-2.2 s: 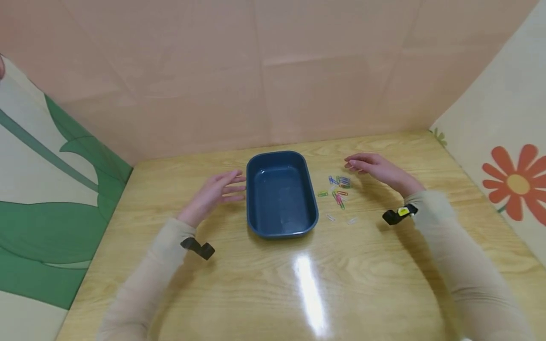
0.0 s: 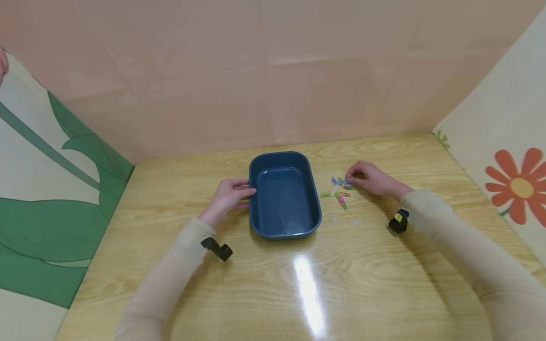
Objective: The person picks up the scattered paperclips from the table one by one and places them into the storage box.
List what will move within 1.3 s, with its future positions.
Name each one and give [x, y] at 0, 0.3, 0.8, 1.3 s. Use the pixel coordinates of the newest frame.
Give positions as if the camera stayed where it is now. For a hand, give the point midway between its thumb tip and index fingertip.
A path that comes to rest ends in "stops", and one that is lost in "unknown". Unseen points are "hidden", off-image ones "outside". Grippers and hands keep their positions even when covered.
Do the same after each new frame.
blue paperclip: [348, 180] [348, 180] [347, 178] [334, 153]
right hand: [358, 179] [358, 179] [357, 178] [343, 154]

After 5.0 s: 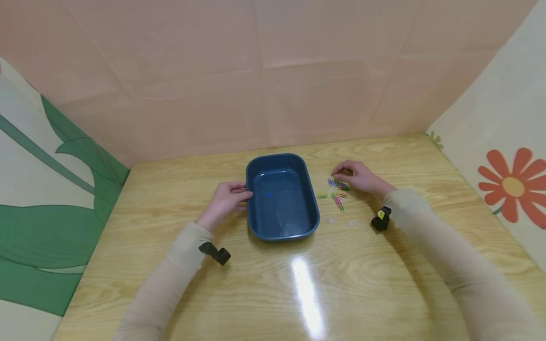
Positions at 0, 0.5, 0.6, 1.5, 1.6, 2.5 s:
green paperclip: [336, 182] [336, 181] [336, 180] [336, 180] [336, 180] [336, 165]
right hand: [344, 175] [347, 176] [347, 177] [345, 178] [346, 178] [347, 162]

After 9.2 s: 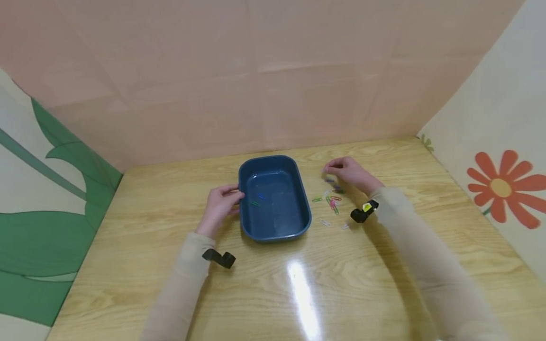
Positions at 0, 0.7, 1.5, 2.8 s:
blue paperclip: [324, 173] [299, 169] [263, 189] [259, 215]
right hand: [335, 169] [313, 163] [274, 185] [310, 160]

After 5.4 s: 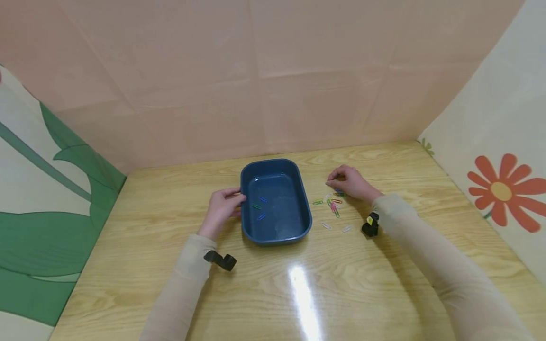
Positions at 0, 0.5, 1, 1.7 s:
blue paperclip: [329, 183] [328, 183] [321, 164] [268, 180]
right hand: [338, 182] [338, 183] [331, 164] [278, 178]

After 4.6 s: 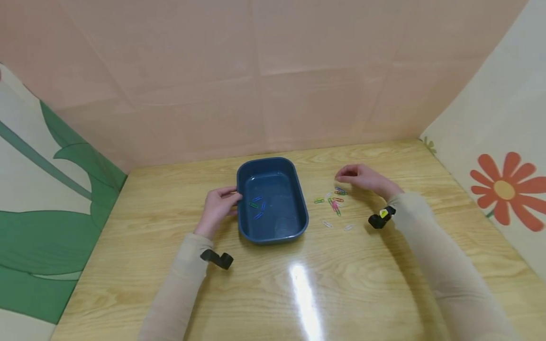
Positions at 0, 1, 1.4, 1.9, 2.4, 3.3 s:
blue paperclip: [340, 189] [338, 189] [337, 189] [338, 188] [338, 188] [282, 188]
right hand: [347, 178] [347, 187] [347, 188] [347, 188] [348, 186] [293, 186]

